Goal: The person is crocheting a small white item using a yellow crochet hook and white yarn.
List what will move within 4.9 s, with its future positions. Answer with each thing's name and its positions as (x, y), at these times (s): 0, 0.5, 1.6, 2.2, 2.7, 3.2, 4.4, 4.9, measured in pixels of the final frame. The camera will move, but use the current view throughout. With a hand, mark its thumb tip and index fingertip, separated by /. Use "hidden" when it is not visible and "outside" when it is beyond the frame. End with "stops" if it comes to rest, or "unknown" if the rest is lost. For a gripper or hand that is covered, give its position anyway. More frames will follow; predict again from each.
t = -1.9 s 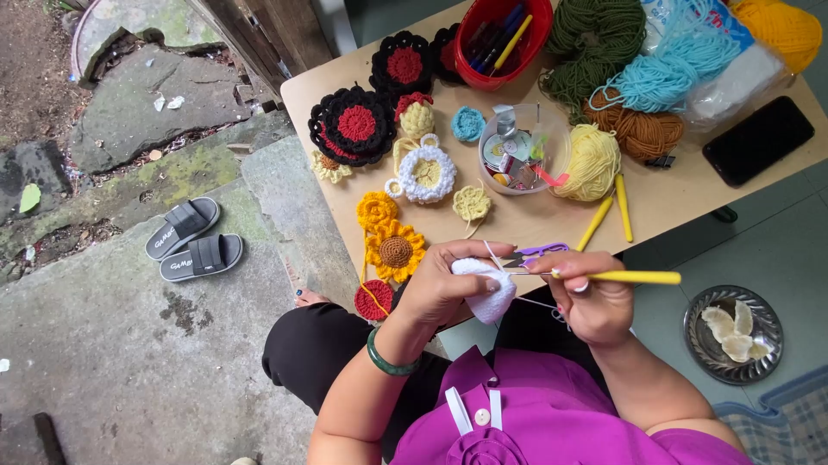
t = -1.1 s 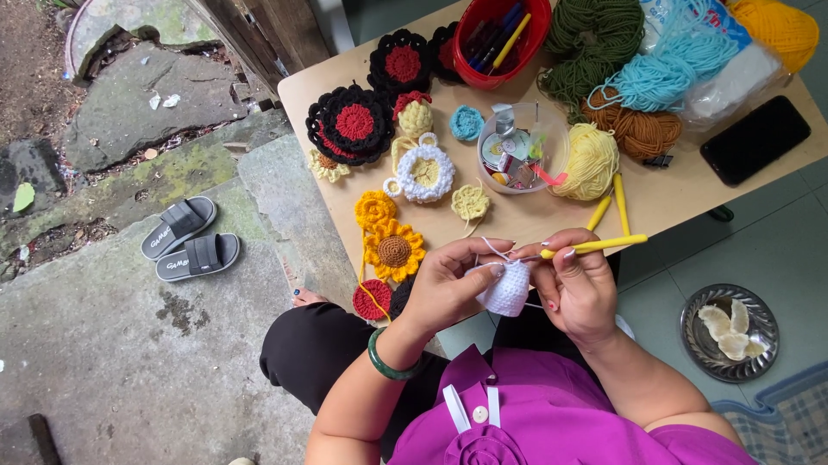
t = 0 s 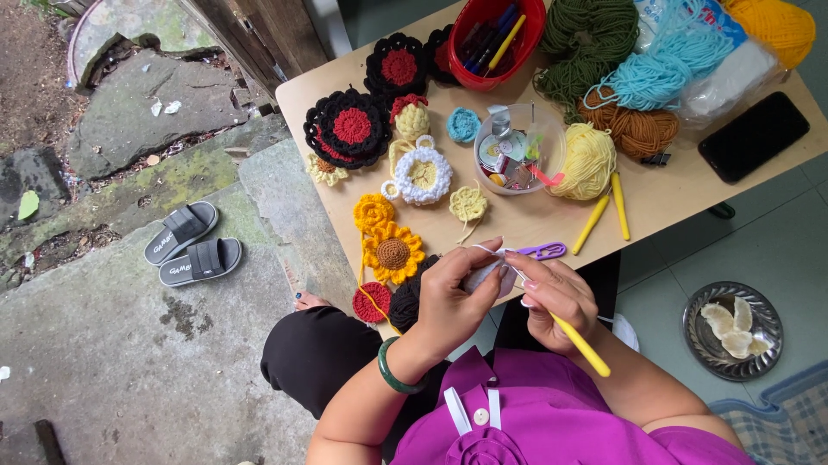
yellow crochet hook: (564, 325) (578, 316) (563, 333) (594, 297) (585, 247) (578, 256) (547, 238) (564, 247)
white crochet piece: (489, 278) (509, 294) (505, 297) (505, 293) (499, 299) (506, 281) (485, 281) (484, 283)
left hand: (500, 269)/(500, 248) (513, 289)/(519, 247) (519, 295)/(509, 239) (507, 291)/(501, 233) (508, 294)/(516, 248) (500, 270)/(494, 223) (473, 266)/(466, 213) (470, 269)/(469, 221)
right hand: (520, 305)/(522, 291) (531, 306)/(524, 296) (525, 316)/(520, 314) (558, 302)/(545, 288) (576, 253)/(554, 254) (555, 261)/(540, 256) (527, 245)/(513, 242) (543, 255)/(530, 250)

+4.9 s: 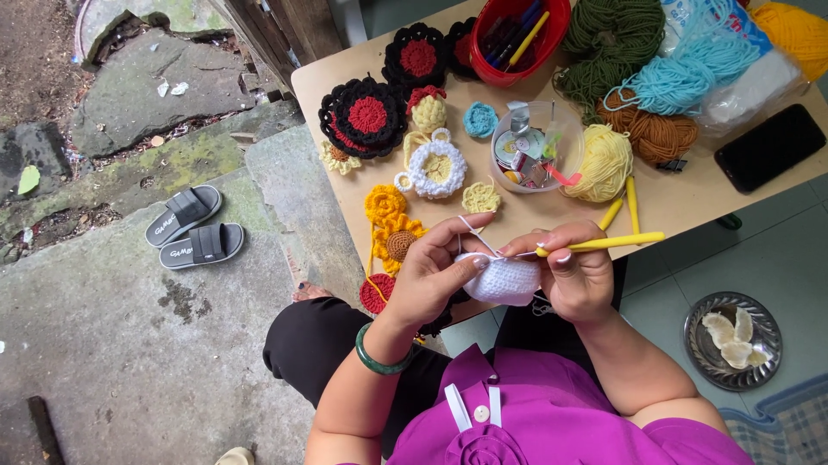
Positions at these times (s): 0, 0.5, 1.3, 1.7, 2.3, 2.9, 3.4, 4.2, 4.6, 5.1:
yellow crochet hook: (586, 245) (597, 279) (611, 285) (599, 251) (553, 312) (602, 291) (598, 276) (600, 253) (617, 277) (572, 325)
white crochet piece: (501, 279) (505, 275) (493, 288) (495, 284) (505, 274) (497, 284) (512, 282) (515, 291) stops
left hand: (487, 264)/(488, 216) (489, 259)/(491, 216) (499, 273)/(507, 227) (503, 281)/(504, 230) (522, 275)/(508, 225) (510, 286)/(508, 233) (527, 283)/(522, 240) (508, 269)/(511, 238) (503, 269)/(505, 235) (501, 263)/(497, 228)
right hand: (564, 253)/(550, 248) (551, 277)/(541, 265) (576, 292)/(555, 277) (580, 258)/(561, 257) (530, 289)/(518, 292) (569, 293)/(553, 286) (567, 279)/(552, 272) (588, 258)/(569, 254) (582, 282)/(568, 270) (530, 307)/(532, 291)

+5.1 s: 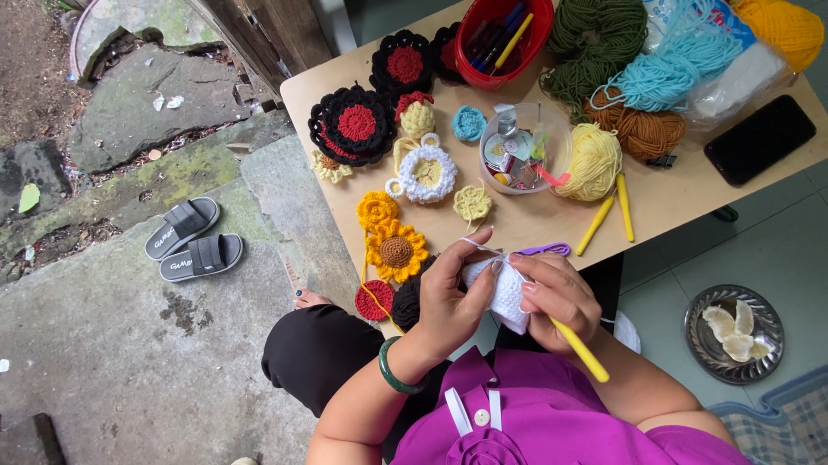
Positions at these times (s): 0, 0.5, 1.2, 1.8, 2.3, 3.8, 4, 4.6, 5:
yellow crochet hook: (561, 325) (592, 310) (564, 312) (579, 301) (601, 261) (600, 267) (598, 279) (561, 321) (605, 268)
white crochet piece: (505, 293) (501, 301) (496, 294) (502, 298) (488, 294) (514, 294) (515, 293) (508, 289) (496, 290)
left hand: (491, 266)/(485, 231) (505, 288)/(512, 239) (506, 273)/(499, 237) (511, 289)/(510, 243) (500, 293)/(507, 255) (498, 277)/(501, 250) (494, 276)/(497, 247) (514, 281)/(518, 248) (507, 279)/(513, 246)
right hand: (519, 309)/(521, 293) (553, 317)/(538, 299) (533, 309)/(523, 299) (541, 302)/(529, 296) (581, 267)/(563, 268) (575, 276)/(561, 269) (566, 286)/(553, 276) (524, 302)/(526, 296) (580, 275)/(558, 267)

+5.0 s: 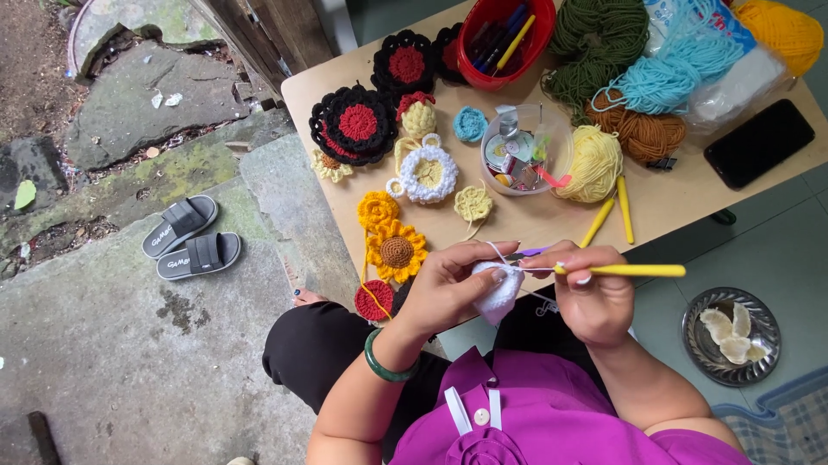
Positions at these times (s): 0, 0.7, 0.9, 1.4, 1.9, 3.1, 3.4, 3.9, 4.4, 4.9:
yellow crochet hook: (608, 270) (588, 310) (597, 281) (582, 311) (600, 300) (589, 265) (600, 259) (596, 303) (590, 319) (593, 288)
white crochet piece: (498, 291) (528, 286) (526, 288) (515, 301) (501, 286) (520, 291) (521, 295) (518, 294) (514, 301) (502, 294)
left hand: (510, 279)/(516, 247) (513, 279)/(484, 205) (522, 290)/(490, 201) (530, 300)/(521, 229) (511, 291)/(504, 223) (513, 277)/(505, 229) (504, 280)/(505, 237) (495, 276)/(497, 237) (506, 290)/(519, 245) (501, 275)/(507, 241)
right hand: (583, 276)/(561, 269) (555, 306)/(548, 291) (571, 285)/(554, 278) (549, 310)/(538, 301) (574, 305)/(559, 292) (572, 269)/(552, 262) (583, 267)/(564, 261) (552, 303)/(542, 289) (548, 319)/(538, 303) (565, 293)/(548, 282)

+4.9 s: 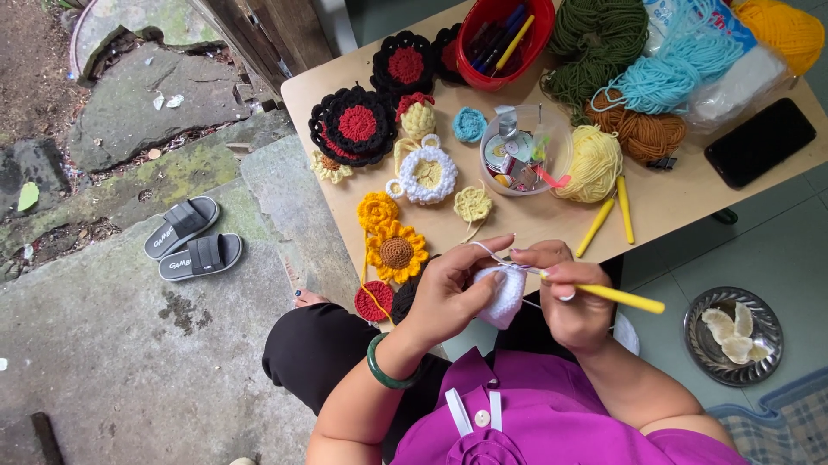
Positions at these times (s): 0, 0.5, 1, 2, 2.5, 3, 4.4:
yellow crochet hook: (591, 288) (582, 307) (608, 268) (600, 261) (606, 283) (565, 325) (564, 327)
white crochet piece: (501, 294) (514, 301) (489, 296) (519, 295) (500, 303) (509, 296) (508, 301)
left hand: (499, 276)/(506, 241) (527, 291)/(525, 247) (505, 295)/(515, 250) (509, 280)/(510, 247) (501, 279)/(504, 253) (502, 272)/(497, 246) (523, 291)/(508, 236)
right hand: (563, 293)/(546, 282) (547, 305)/(538, 296) (589, 278)/(568, 273) (580, 268)/(562, 263) (567, 291)/(553, 278) (524, 308)/(527, 292) (521, 311)/(527, 303)

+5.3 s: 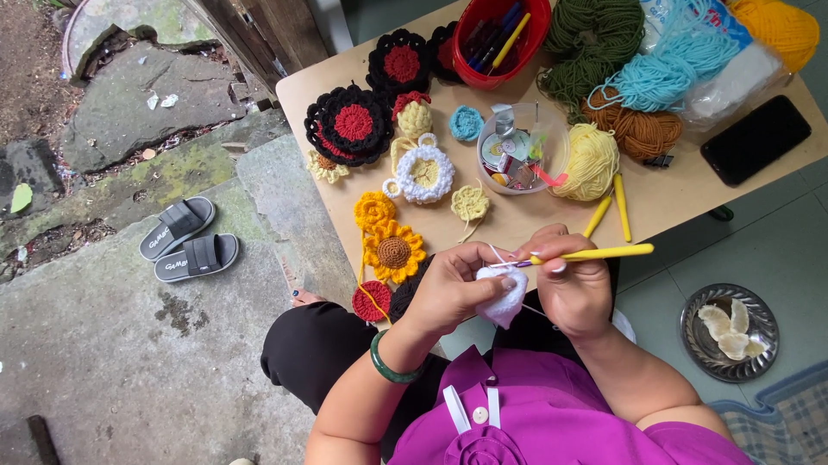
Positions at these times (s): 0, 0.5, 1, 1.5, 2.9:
yellow crochet hook: (580, 254) (525, 211) (515, 204) (509, 201) (526, 234)
white crochet piece: (501, 293) (491, 282) (522, 234) (523, 231) (515, 214)
left hand: (512, 288)/(512, 264) (475, 237)/(479, 239) (466, 223)/(464, 226) (468, 222)/(468, 222) (474, 228)/(475, 229)
right hand: (555, 265)/(540, 262) (496, 276)/(503, 220) (549, 227)/(562, 219) (565, 218)/(563, 196) (568, 219)/(566, 215)

